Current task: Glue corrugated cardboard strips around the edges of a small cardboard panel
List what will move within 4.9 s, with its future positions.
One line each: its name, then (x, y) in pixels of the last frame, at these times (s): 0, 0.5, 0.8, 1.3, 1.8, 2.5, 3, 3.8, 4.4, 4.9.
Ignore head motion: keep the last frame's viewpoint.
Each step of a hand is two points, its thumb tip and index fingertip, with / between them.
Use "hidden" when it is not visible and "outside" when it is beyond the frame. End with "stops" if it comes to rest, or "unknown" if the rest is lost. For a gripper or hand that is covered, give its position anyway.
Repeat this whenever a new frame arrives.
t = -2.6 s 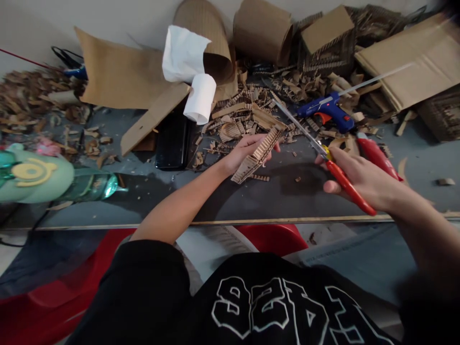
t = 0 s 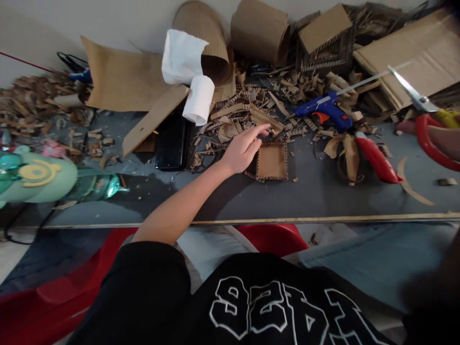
narrow corrugated cardboard strip: hidden hidden hidden hidden (282, 89) (251, 84) (267, 133) (273, 138) stops
left hand: (264, 139)/(272, 130) (266, 185)/(279, 140) (273, 166)/(276, 134) (267, 102)/(269, 102) (278, 110)/(277, 108) (240, 97)/(236, 93) (258, 131)/(253, 127) (269, 136)/(264, 128) (264, 135)/(272, 126) (261, 136)/(271, 127)

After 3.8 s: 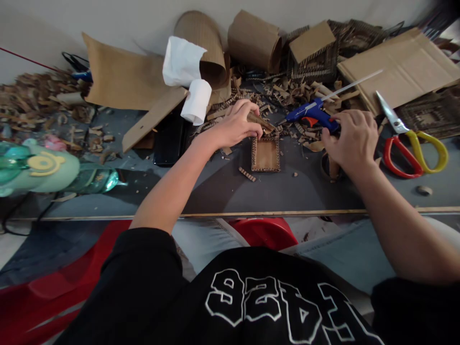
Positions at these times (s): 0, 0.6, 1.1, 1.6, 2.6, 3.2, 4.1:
small rimmed cardboard panel: (265, 154) (265, 154) (265, 154) (264, 154) (265, 169) (265, 165) (268, 167)
narrow corrugated cardboard strip: (264, 138) (265, 138) (265, 138) (266, 138) (269, 154) (268, 152) (272, 153)
left hand: (260, 136)/(256, 129) (256, 135)/(263, 126) (254, 136)/(263, 127) (257, 135)/(264, 128) (259, 159)/(264, 151) (257, 160)/(261, 145) (260, 154)/(262, 151)
right hand: (324, 131)/(329, 120) (324, 131)/(328, 118) (323, 130)/(328, 117) (279, 165)/(270, 161) (280, 154)/(277, 154) (285, 150)/(283, 151) (288, 157)/(287, 157)

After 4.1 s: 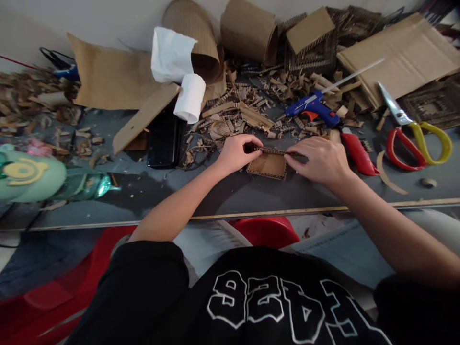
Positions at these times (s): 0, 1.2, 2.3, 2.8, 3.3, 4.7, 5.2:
red and yellow scissors: (406, 122) (406, 122) hidden hidden (334, 124) (304, 153) (348, 135)
narrow corrugated cardboard strip: (272, 150) (283, 145) (281, 130) (279, 123) (267, 114) (269, 132) (261, 139)
left hand: (260, 152)/(262, 148) (282, 154)/(280, 140) (276, 136)/(272, 138) (271, 131)/(272, 134) (262, 121)/(265, 126) (274, 131)/(273, 138) unknown

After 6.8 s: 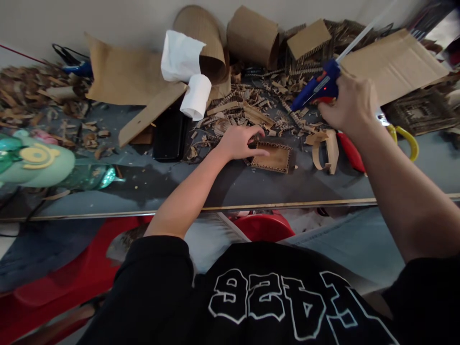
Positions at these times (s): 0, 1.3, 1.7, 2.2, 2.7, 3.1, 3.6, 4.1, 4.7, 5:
small rimmed cardboard panel: (271, 157) (271, 157) (271, 157) (275, 156) (280, 152) stops
blue hot glue gun: (321, 84) (319, 98) (329, 102) (315, 110) (303, 118) (296, 121) (294, 123) (297, 122) (299, 124) (302, 124)
narrow corrugated cardboard strip: (255, 140) (264, 129) (248, 127) (249, 139) (252, 138) (252, 139) (252, 140) (253, 139) (254, 144) (254, 143)
left hand: (270, 156)/(262, 138) (270, 132)/(265, 133) (260, 124)/(250, 129) (259, 167)/(260, 143) (266, 165)/(259, 140) (266, 165)/(258, 143) (267, 165)/(259, 144) (266, 165)/(262, 137) (266, 163)/(267, 140) (267, 164)/(266, 141)
right hand: (322, 101)/(325, 86) (314, 118)/(318, 108) (322, 123)/(328, 106) (309, 126)/(314, 114) (302, 130)/(303, 113) (300, 133)/(298, 112) (302, 134)/(295, 113) (308, 133)/(298, 112) (312, 131)/(299, 114) (312, 129)/(301, 113)

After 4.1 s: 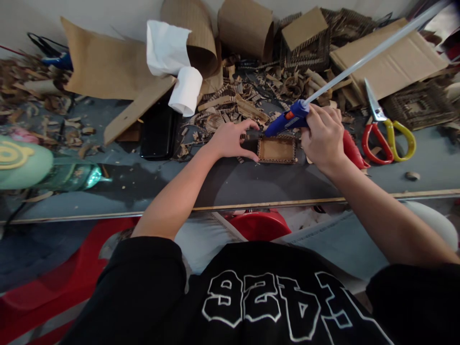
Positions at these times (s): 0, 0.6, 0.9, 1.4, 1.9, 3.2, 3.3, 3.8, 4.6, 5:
blue hot glue gun: (292, 117) (294, 119) (296, 119) (314, 113) (319, 111) (311, 115) (308, 116) (305, 113) (292, 114) (292, 115)
right hand: (303, 128)/(293, 106) (307, 126)/(294, 109) (307, 124)/(296, 108) (315, 119)/(316, 99) (325, 114)/(322, 94) (328, 107)/(308, 99) (324, 108)/(306, 100) (312, 117)/(307, 99) (300, 124)/(295, 101) (304, 118)/(295, 101)

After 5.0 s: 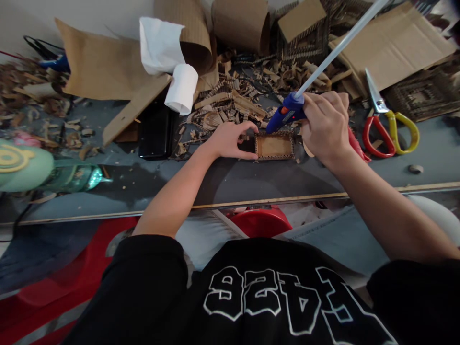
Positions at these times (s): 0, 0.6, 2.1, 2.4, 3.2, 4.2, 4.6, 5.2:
blue hot glue gun: (289, 109) (300, 108) (304, 100) stops
narrow corrugated cardboard strip: (244, 136) (245, 136) (251, 122) (260, 125) (274, 131) (276, 134) (274, 132) (271, 136)
left hand: (258, 160)/(256, 135) (258, 160)/(256, 135) (244, 127)/(257, 116) (256, 129)/(264, 107) (262, 132)/(259, 130) (266, 133)/(262, 134) (267, 132)/(263, 129) (260, 135)/(264, 131)
right hand: (301, 113)/(292, 95) (313, 110)/(306, 94) (296, 110)/(319, 82) (284, 121)/(279, 105) (292, 129)/(287, 131) (291, 134)/(289, 138) (286, 133)/(288, 132) (283, 135)/(283, 138)

